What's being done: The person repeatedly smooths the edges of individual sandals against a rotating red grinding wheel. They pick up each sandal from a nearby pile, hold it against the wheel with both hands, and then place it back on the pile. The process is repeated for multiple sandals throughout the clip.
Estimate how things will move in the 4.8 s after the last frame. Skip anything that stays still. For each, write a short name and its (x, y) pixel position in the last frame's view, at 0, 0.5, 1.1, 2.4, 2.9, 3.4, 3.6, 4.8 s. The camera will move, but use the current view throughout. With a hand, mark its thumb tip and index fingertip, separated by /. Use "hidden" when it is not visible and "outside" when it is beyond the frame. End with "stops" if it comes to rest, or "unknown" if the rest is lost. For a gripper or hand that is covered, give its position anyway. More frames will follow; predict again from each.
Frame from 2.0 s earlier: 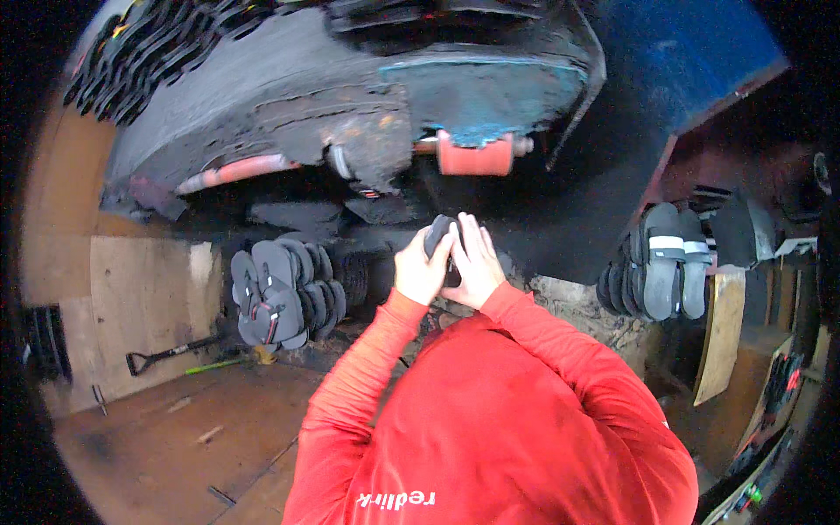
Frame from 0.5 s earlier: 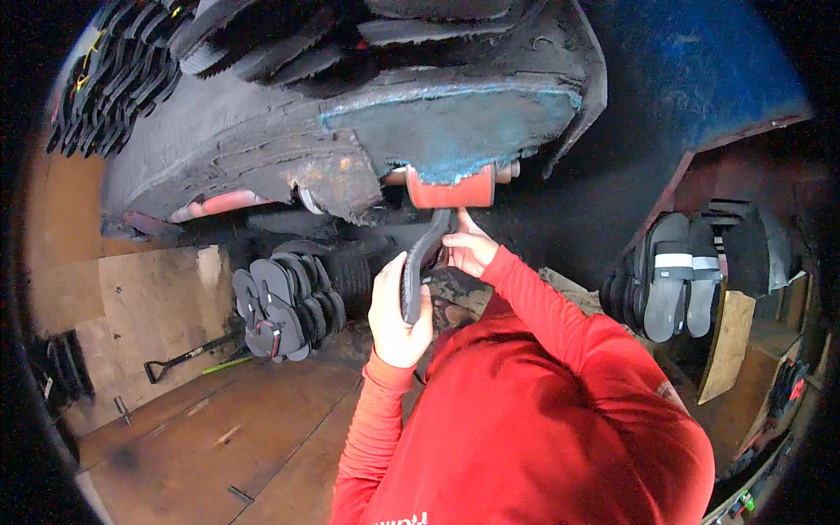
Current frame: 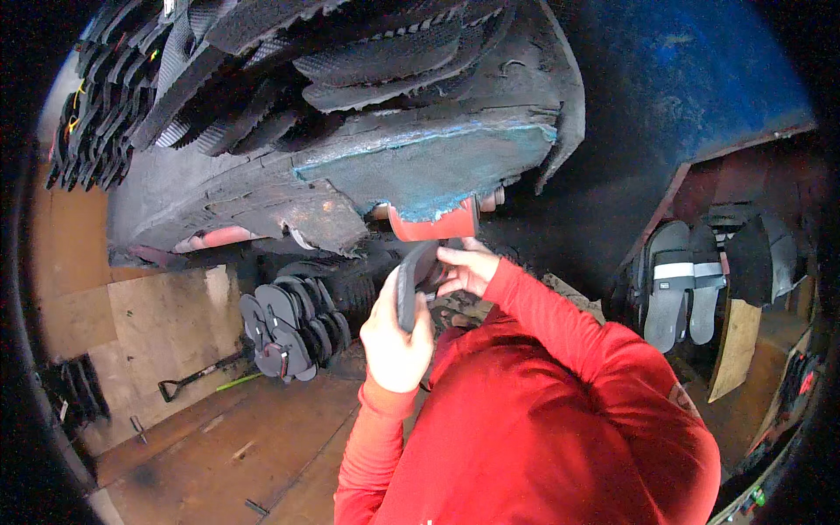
black flip-flop with red-striped strap: (416, 276) (410, 289) (425, 309) (446, 261) (443, 256) (433, 275) (418, 268) (417, 281)
left hand: (417, 289)/(400, 261) (407, 327)/(385, 291) (415, 369)/(396, 336) (455, 271)/(435, 240) (452, 256)/(437, 242) (431, 295)/(415, 270) (418, 285)/(403, 263) (410, 316)/(397, 291)
right hand: (444, 253)/(438, 230) (436, 260)/(437, 230) (448, 275)/(438, 237) (455, 279)/(456, 241) (455, 281)/(442, 253) (491, 247)/(503, 255) (442, 246)/(442, 219) (443, 255)/(442, 240)

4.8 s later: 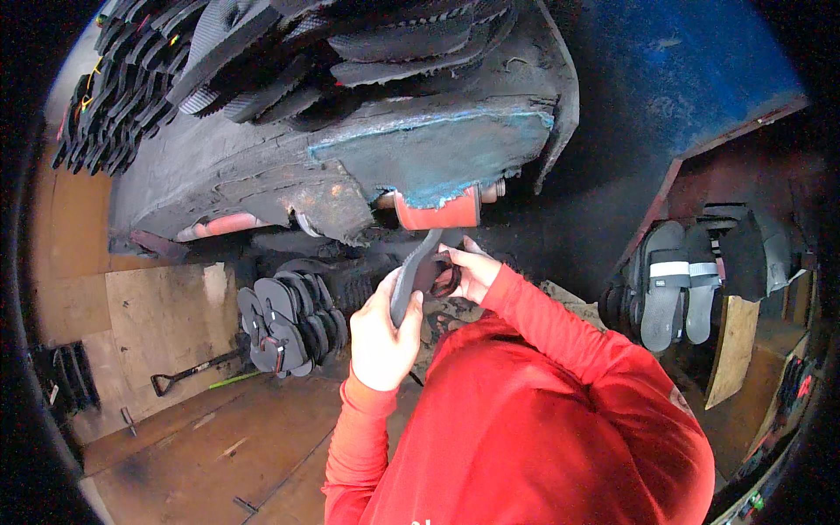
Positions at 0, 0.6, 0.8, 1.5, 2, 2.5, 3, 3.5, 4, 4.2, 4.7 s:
black flip-flop with red-striped strap: (417, 273) (431, 283) (433, 310) (440, 320) (457, 295) (465, 296) (469, 289) (448, 260) (443, 256) stops
left hand: (411, 304)/(398, 280) (423, 317)/(408, 285) (419, 379)/(402, 347) (456, 267)/(444, 238) (458, 292)/(433, 237) (470, 249)/(461, 218) (465, 309)/(443, 253) (451, 266)/(437, 249) (449, 259)/(439, 242) (446, 262)/(431, 241) (451, 255)/(431, 249)
right hand: (443, 249)/(443, 237) (448, 243)/(452, 235) (446, 276)/(463, 230) (450, 237)/(436, 237) (453, 241)/(442, 231) (466, 223)/(455, 221) (456, 256)/(450, 226) (438, 315)/(440, 251) (449, 297)/(441, 243) (441, 296)/(438, 251) (440, 302)/(438, 248)

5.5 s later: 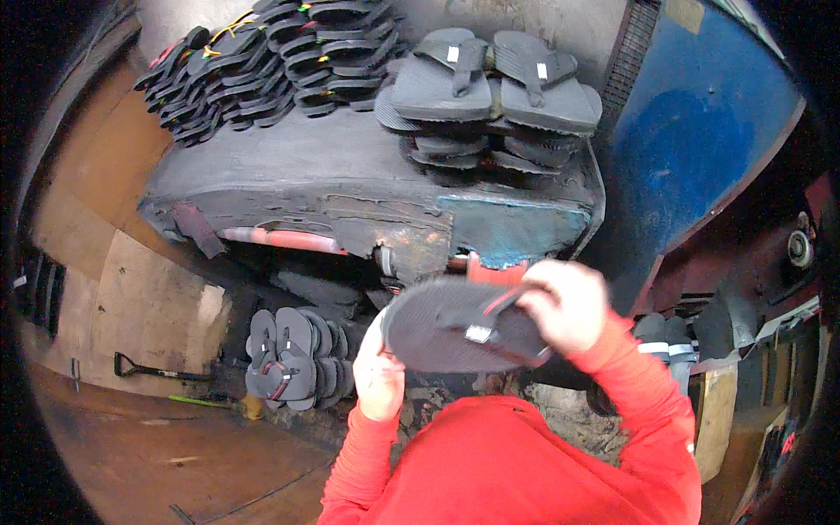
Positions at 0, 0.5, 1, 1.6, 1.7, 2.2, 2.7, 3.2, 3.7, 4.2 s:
black flip-flop with red-striped strap: (466, 325) (472, 68) (525, 58) hidden hidden hidden hidden hidden hidden hidden
black flip-flop with red-striped strap: (280, 381) (280, 381) (285, 374) (463, 323) (469, 315) (465, 315) (471, 316) (467, 323) (465, 326) (455, 343)
left hand: (387, 353)/(390, 311) (257, 351)/(265, 341) (307, 379)/(326, 361) (471, 327)/(463, 316) (475, 319)/(466, 308) (476, 310)/(467, 304) (484, 313)/(469, 306) (483, 322)/(465, 309) (477, 335)/(462, 317) (450, 369)/(446, 333)
right hand: (526, 297)/(525, 282) (490, 56)/(481, 42) unknown

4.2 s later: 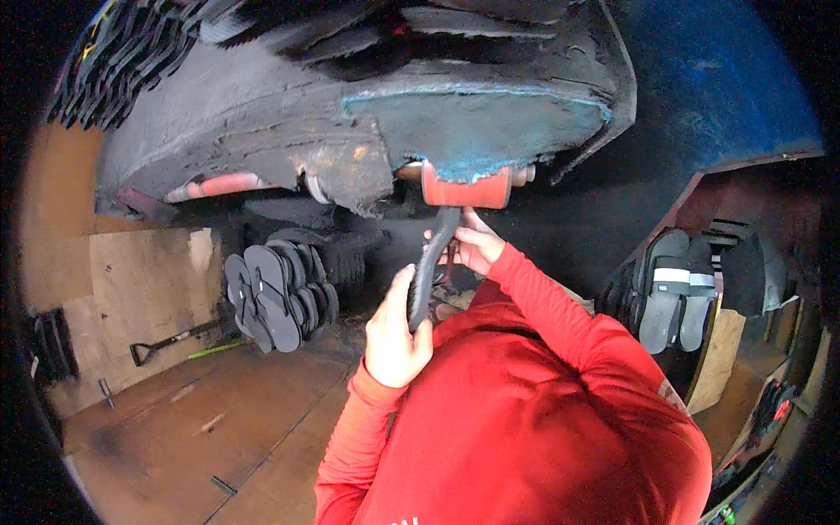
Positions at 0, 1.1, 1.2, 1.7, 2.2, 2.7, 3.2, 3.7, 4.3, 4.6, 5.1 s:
black flip-flop with red-striped strap: (430, 266) (439, 272) (438, 284) (449, 278) (452, 274) (447, 277) (451, 277) (451, 240) (459, 237) (456, 232) (451, 242)
left hand: (421, 309)/(409, 267) (425, 336)/(416, 276) (423, 353)/(415, 290) (431, 347)/(425, 290) (440, 332)/(433, 278) (468, 272)/(442, 226) (471, 237)/(467, 215) (457, 234)/(444, 227) (467, 239)/(450, 219) (468, 231)/(454, 217) (452, 259)/(441, 234)
right hand: (456, 223)/(448, 201) (462, 234)/(454, 212) (460, 246)/(456, 216) (469, 236)/(465, 207) (469, 229)/(464, 199) (457, 298)/(464, 214) (462, 271)/(446, 220) (444, 294)/(443, 249) (473, 263)/(465, 233) (463, 262)/(457, 236) (469, 262)/(479, 226)

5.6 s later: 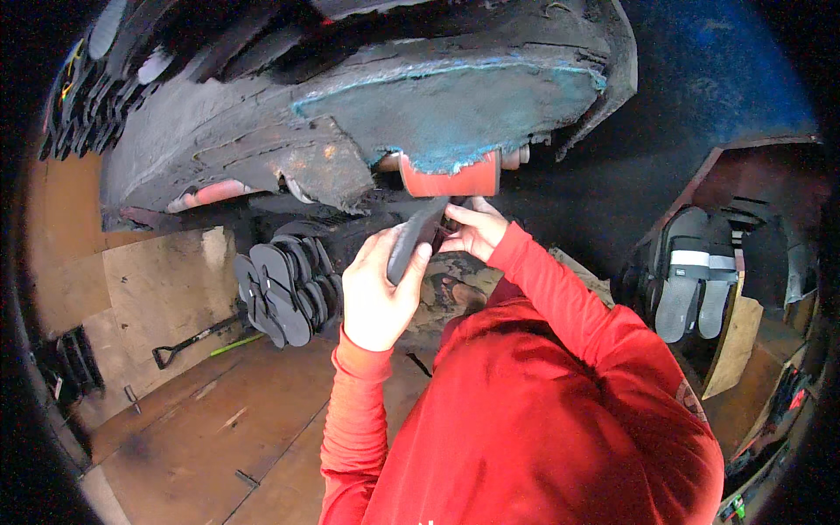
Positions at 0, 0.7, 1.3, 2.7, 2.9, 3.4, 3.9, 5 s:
black flip-flop with red-striped strap: (417, 239) (428, 252) (444, 278) (463, 230) (452, 224) (464, 213) (457, 223) (467, 220)
left hand: (421, 253)/(406, 233) (434, 281)/(415, 253) (434, 343)/(416, 310) (457, 247)/(444, 210) (454, 227)/(432, 210) (465, 202)/(449, 202) (455, 225)/(432, 207) (457, 219)/(435, 213)
right hand: (451, 212)/(451, 187) (458, 224)/(448, 204) (462, 238)/(450, 215) (457, 288)/(459, 208) (444, 292)/(438, 226) (455, 262)/(445, 211) (450, 280)/(438, 227) (447, 294)/(436, 239)

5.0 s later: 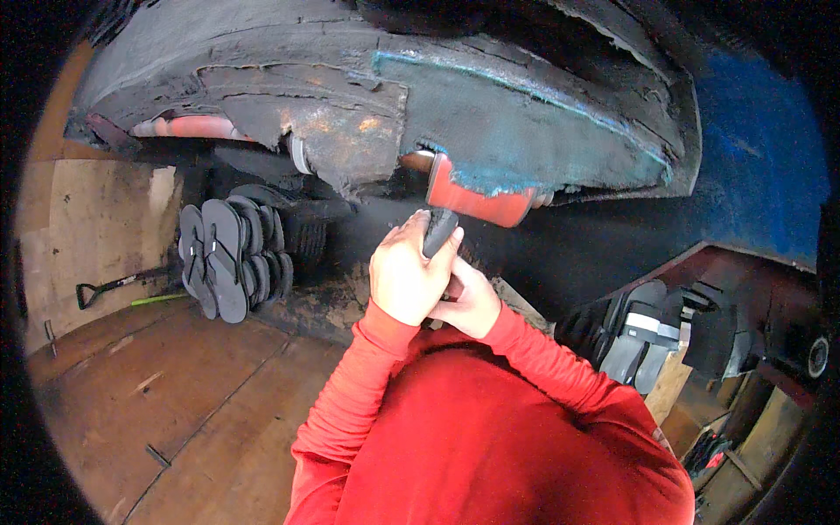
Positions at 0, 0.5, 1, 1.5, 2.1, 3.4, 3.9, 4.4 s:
black flip-flop with red-striped strap: (440, 234) (458, 234) (436, 227) (421, 236) (373, 267) hidden hidden hidden
black flip-flop with plain black strap: (194, 256) (194, 256) (194, 256) (194, 256) (194, 256) (194, 256) (215, 240) (226, 277)
left hand: (456, 237)/(430, 223) (457, 242)/(448, 212) (455, 240)/(437, 218) (438, 253)/(427, 225) (222, 360)/(224, 307) (203, 287)/(203, 286) (212, 210)/(189, 203) (243, 244)/(235, 225)
right hand: (418, 308)/(419, 248) (458, 280)/(447, 236) (430, 284)/(430, 237) (443, 291)/(423, 255) (415, 450)/(455, 349) unknown

